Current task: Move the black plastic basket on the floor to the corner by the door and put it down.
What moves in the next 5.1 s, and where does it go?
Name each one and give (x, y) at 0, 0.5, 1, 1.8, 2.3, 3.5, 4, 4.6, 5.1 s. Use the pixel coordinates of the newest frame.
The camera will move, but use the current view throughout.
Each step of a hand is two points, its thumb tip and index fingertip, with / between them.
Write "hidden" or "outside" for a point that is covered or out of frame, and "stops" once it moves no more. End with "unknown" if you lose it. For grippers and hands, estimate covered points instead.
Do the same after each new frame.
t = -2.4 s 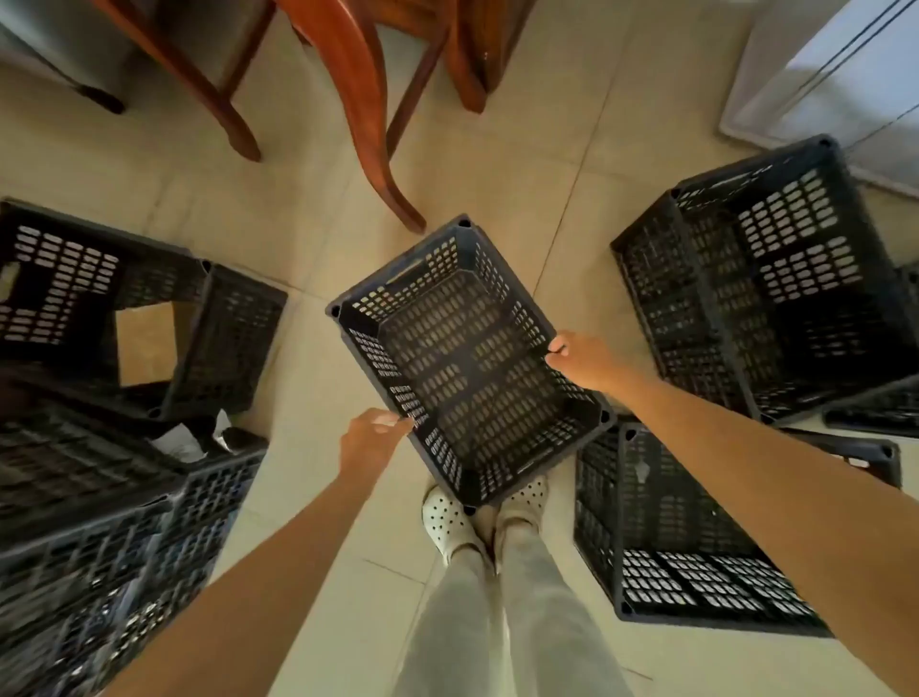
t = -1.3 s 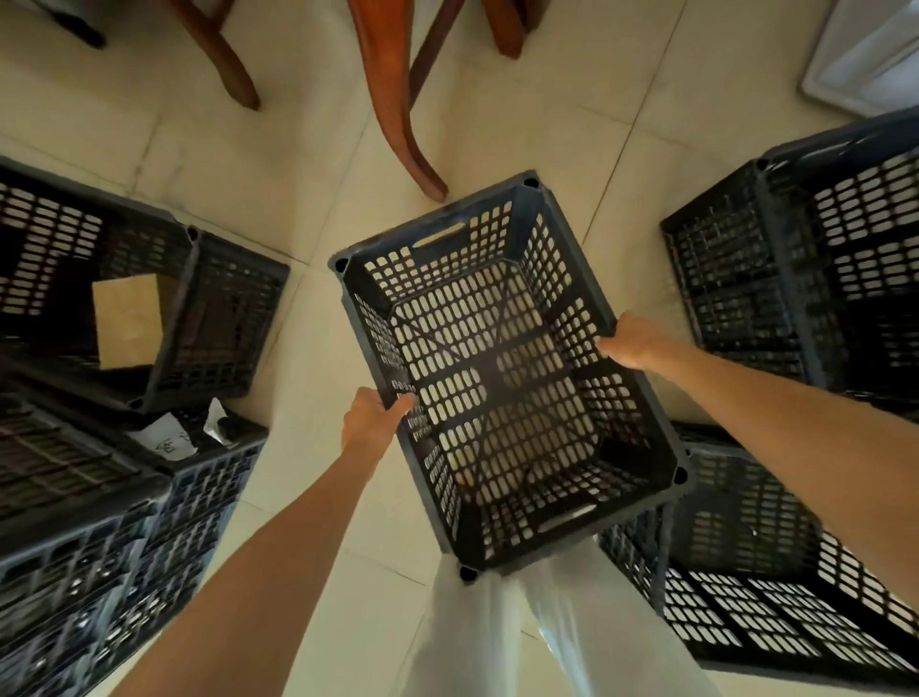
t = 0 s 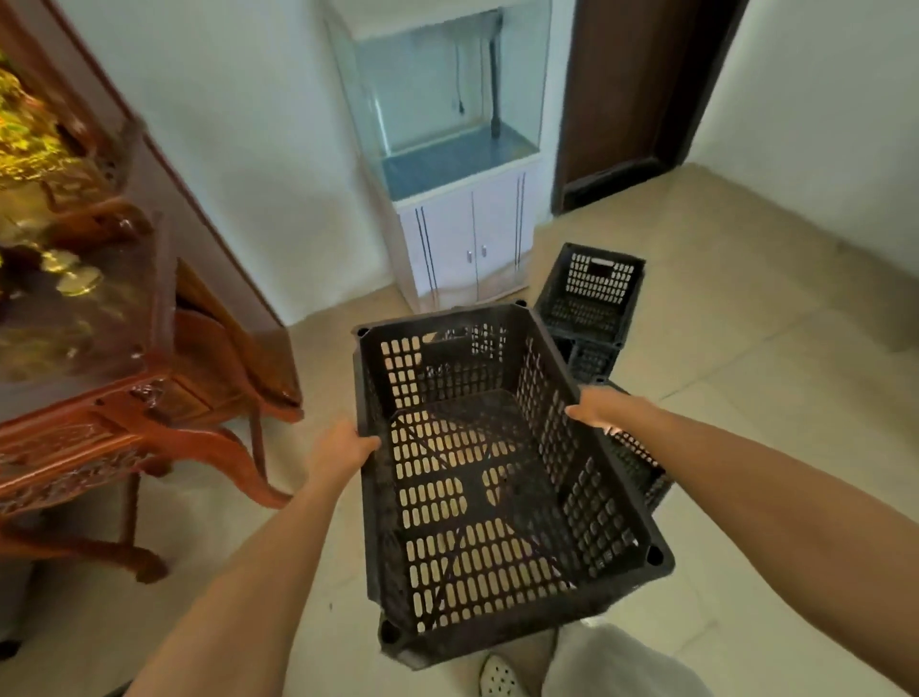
black plastic basket: (495, 474) (709, 453) (884, 403) outside outside (880, 99) (849, 128) (796, 176) (785, 188)
left hand: (380, 440)/(371, 440) (600, 383)/(585, 383) (793, 315)/(774, 312) (854, 197)/(840, 196) (887, 122)/(878, 119) (831, 86)/(821, 89) (813, 124)/(808, 124) (772, 172)/(762, 179) (774, 183)/(762, 189)
right hand: (564, 406)/(581, 402) (826, 438)/(844, 461) outside outside outside outside (899, 106)/(898, 113) (837, 156)/(836, 160) (829, 170)/(827, 175)

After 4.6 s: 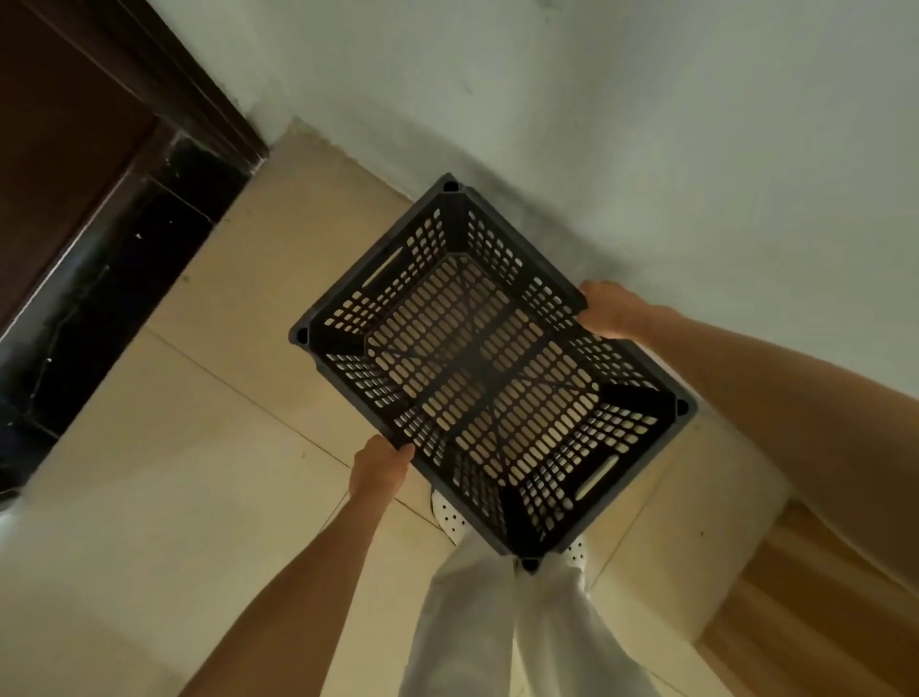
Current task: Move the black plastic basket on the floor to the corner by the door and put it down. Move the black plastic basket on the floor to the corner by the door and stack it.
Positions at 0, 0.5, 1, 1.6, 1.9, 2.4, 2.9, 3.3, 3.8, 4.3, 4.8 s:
black plastic basket: (488, 371) (478, 370) (485, 379) (507, 418) (507, 418) hidden hidden hidden hidden hidden hidden
left hand: (410, 445)/(395, 454) (432, 447)/(412, 452) (414, 443)/(407, 430) outside outside unknown
right hand: (575, 313)/(577, 304) (566, 318)/(567, 306) (560, 329)/(544, 301) (530, 585)/(475, 498) outside unknown

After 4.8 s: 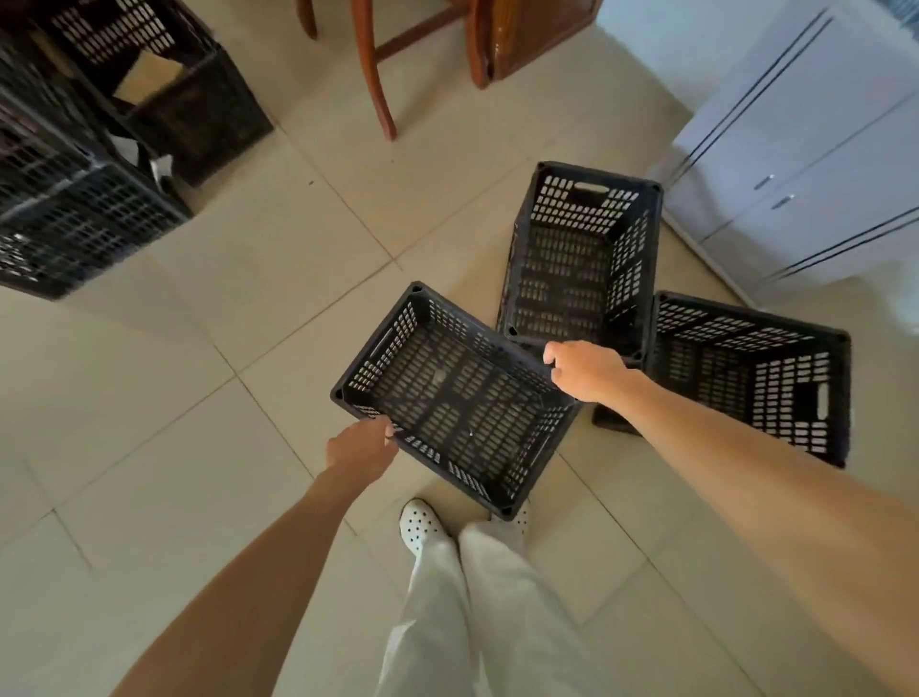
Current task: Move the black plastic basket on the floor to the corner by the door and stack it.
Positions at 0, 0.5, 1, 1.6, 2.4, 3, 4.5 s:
black plastic basket: (459, 398) (459, 398) (457, 401) (459, 409) (457, 377) (572, 353) outside
left hand: (389, 435)/(390, 428) (426, 450)/(398, 428) (423, 444)/(383, 416) (415, 442)/(383, 415) (312, 375)/(310, 358) (419, 201)/(425, 179) outside
right hand: (553, 363)/(549, 361) (513, 362)/(508, 343) (484, 349)/(484, 320) (487, 347)/(495, 328) (555, 271)/(560, 247) (883, 285)/(845, 286) outside

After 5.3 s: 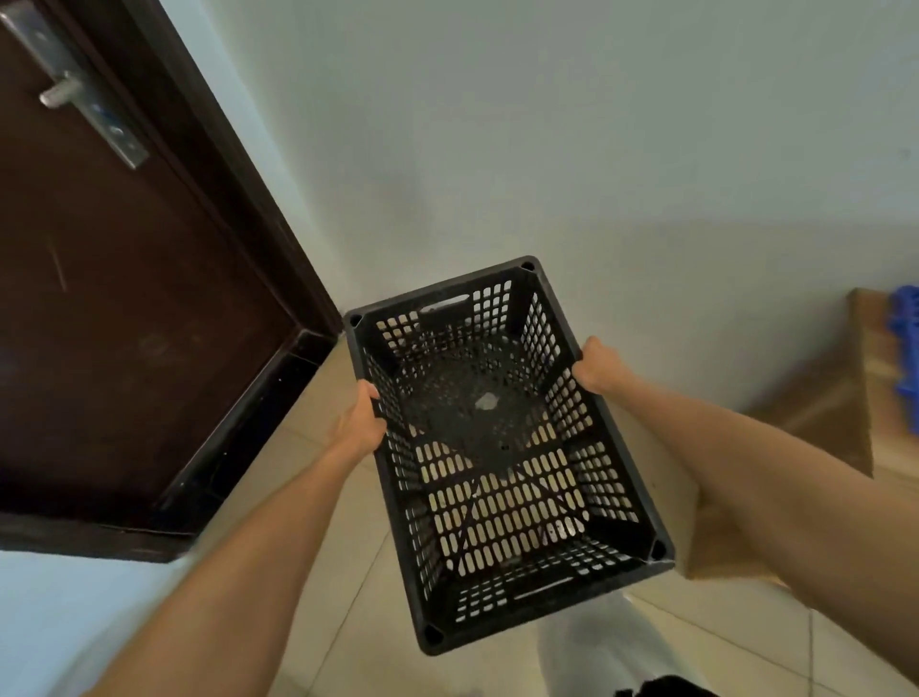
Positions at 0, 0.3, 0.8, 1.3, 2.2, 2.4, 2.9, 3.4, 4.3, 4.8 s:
black plastic basket: (500, 453) (501, 371) (462, 323) (452, 321) (463, 325) (462, 326) (458, 322) (462, 319) (462, 322) (457, 311)
left hand: (380, 421)/(378, 399) (398, 358)/(395, 340) (388, 346)/(380, 329) (395, 346)/(385, 337) (404, 352)/(393, 345) (411, 354)/(395, 348) (463, 364)/(453, 353) (524, 397)/(507, 394) (447, 357)/(429, 359) (378, 332)/(373, 318)
right hand: (577, 365)/(587, 352) (558, 287)/(563, 279) (505, 255)/(504, 251) (478, 269)/(479, 263) (478, 273)/(474, 268) (474, 272)/(474, 270) (502, 319)/(494, 302) (521, 365)/(516, 357) (482, 364)/(473, 345) (388, 339)/(396, 332)

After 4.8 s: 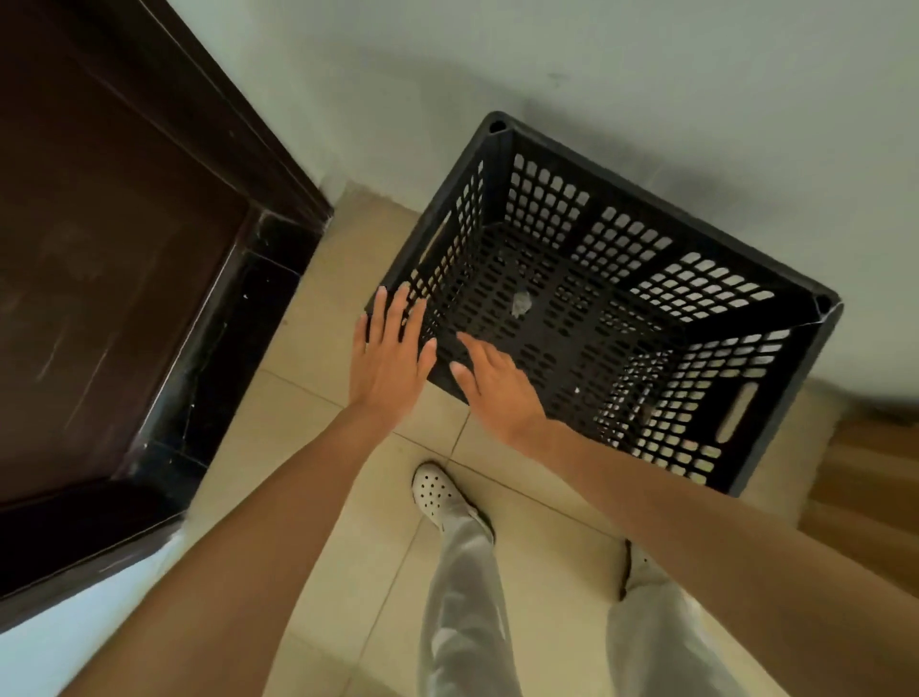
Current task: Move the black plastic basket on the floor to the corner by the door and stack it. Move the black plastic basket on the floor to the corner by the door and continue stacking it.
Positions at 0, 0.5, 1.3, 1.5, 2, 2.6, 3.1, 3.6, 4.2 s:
black plastic basket: (603, 309) (590, 314) (577, 317) (577, 319) (585, 316) (590, 313) (589, 322) (570, 426) (570, 426)
left hand: (428, 340)/(413, 300) (427, 302)/(411, 256) (454, 215)/(437, 152) (480, 183)/(458, 120) (478, 179)/(471, 119) (470, 195)/(446, 131) (388, 268)/(355, 218) (199, 564)/(171, 521) outside
right hand: (454, 366)/(463, 334) (428, 375)/(446, 349) (553, 186)/(551, 130) (544, 177)/(550, 134) (542, 175)/(547, 144) (520, 185)/(521, 142) (504, 169)/(483, 115) (318, 402)/(265, 368) outside

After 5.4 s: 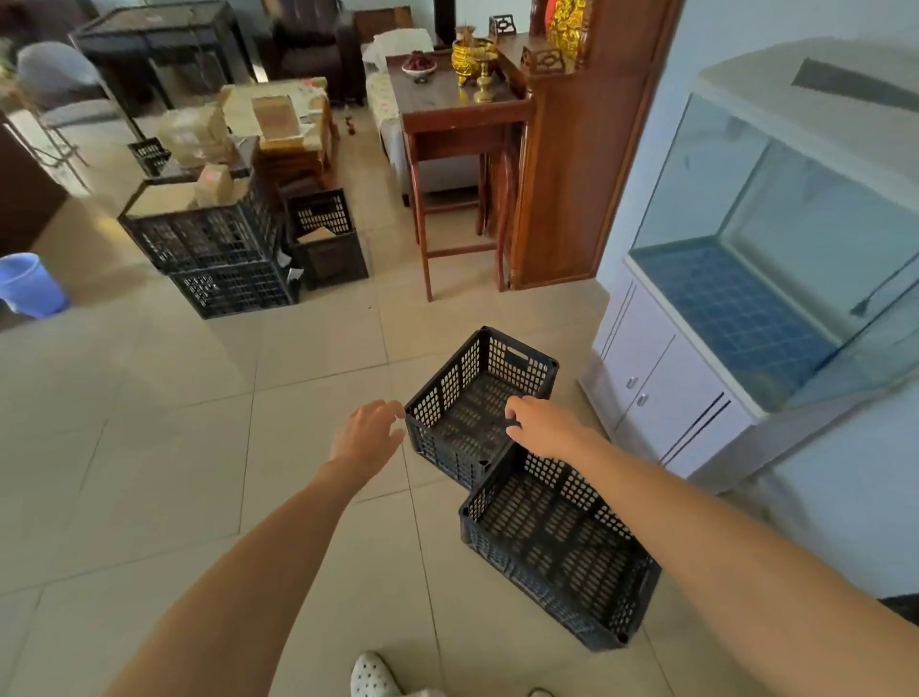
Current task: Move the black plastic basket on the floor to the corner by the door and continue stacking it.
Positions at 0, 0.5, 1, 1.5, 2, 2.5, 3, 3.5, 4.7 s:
black plastic basket: (481, 402) (481, 402) (481, 402) (481, 402) (481, 402) (481, 400) (479, 398) (475, 359) (484, 410)
left hand: (398, 427)/(402, 415) (328, 338)/(334, 333) (394, 287)/(400, 285) (439, 286)/(443, 287) (444, 334)/(454, 332) (448, 370)/(462, 357) (448, 367)/(465, 350) (454, 310)/(465, 301) (551, 299)/(560, 302)
right hand: (507, 424)/(508, 415) (428, 347)/(435, 346) (487, 333)/(493, 336) (513, 334)/(518, 339) (520, 365)/(527, 370) (513, 402)/(532, 409) (518, 402)/(531, 408) (516, 353)/(532, 363) (482, 447)/(495, 482)

